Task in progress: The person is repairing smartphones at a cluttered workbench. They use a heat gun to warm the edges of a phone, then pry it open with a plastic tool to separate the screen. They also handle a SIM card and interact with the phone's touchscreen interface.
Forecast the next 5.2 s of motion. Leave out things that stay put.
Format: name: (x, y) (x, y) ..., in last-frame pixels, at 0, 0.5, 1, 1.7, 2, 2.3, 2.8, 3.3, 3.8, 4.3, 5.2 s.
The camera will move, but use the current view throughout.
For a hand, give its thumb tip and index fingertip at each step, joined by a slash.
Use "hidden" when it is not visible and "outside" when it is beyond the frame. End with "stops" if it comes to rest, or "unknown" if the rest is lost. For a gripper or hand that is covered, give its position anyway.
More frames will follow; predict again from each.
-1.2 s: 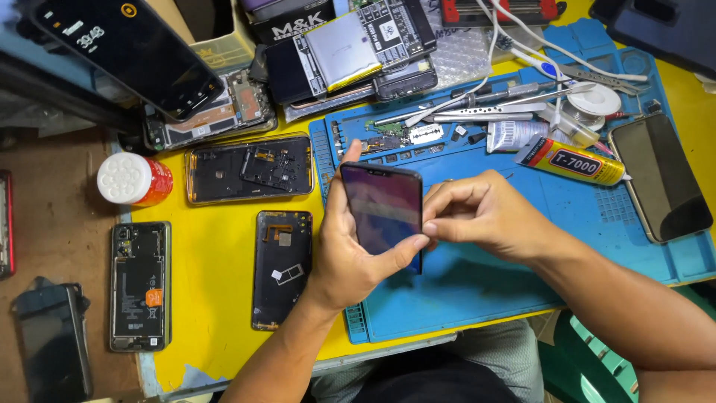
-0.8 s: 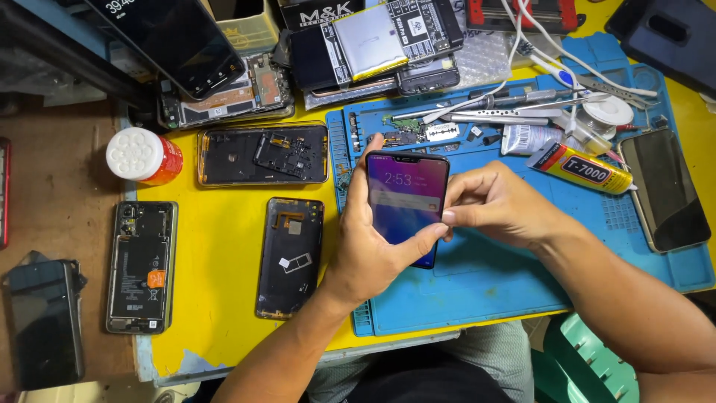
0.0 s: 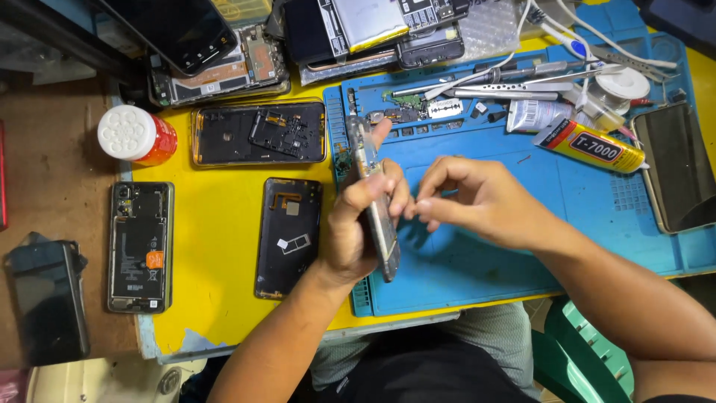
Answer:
smartphone with exposed silver battery: (373, 199) (386, 199) (429, 200) (415, 196) (409, 189) stops
black phone back cover with SIM tray and orange ribbon: (288, 238) (288, 238) (288, 238) (301, 252) (303, 248) (304, 247) (390, 265) (413, 264) (415, 264) (418, 267) (418, 269)
left hand: (374, 170)/(395, 148) (365, 198)/(413, 146) (256, 239)/(249, 220) (254, 282)/(283, 271) (272, 270)/(286, 269) (291, 275)/(297, 270) (392, 308)/(396, 297) (397, 238)/(404, 226) (394, 239)/(388, 234) (396, 241)/(400, 239) (402, 238)/(396, 240)
right hand: (421, 209)/(419, 200) (420, 210)/(402, 184) (456, 192)/(436, 177) (426, 233)/(418, 167) (421, 222)/(403, 159) (421, 222)/(409, 166) (422, 327)/(416, 268) (453, 305)/(438, 264) stops

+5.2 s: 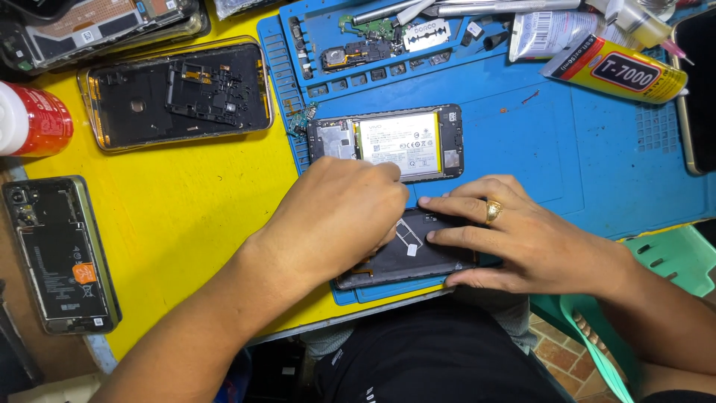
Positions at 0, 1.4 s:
left hand: (383, 211)/(376, 213) (380, 227)/(382, 236)

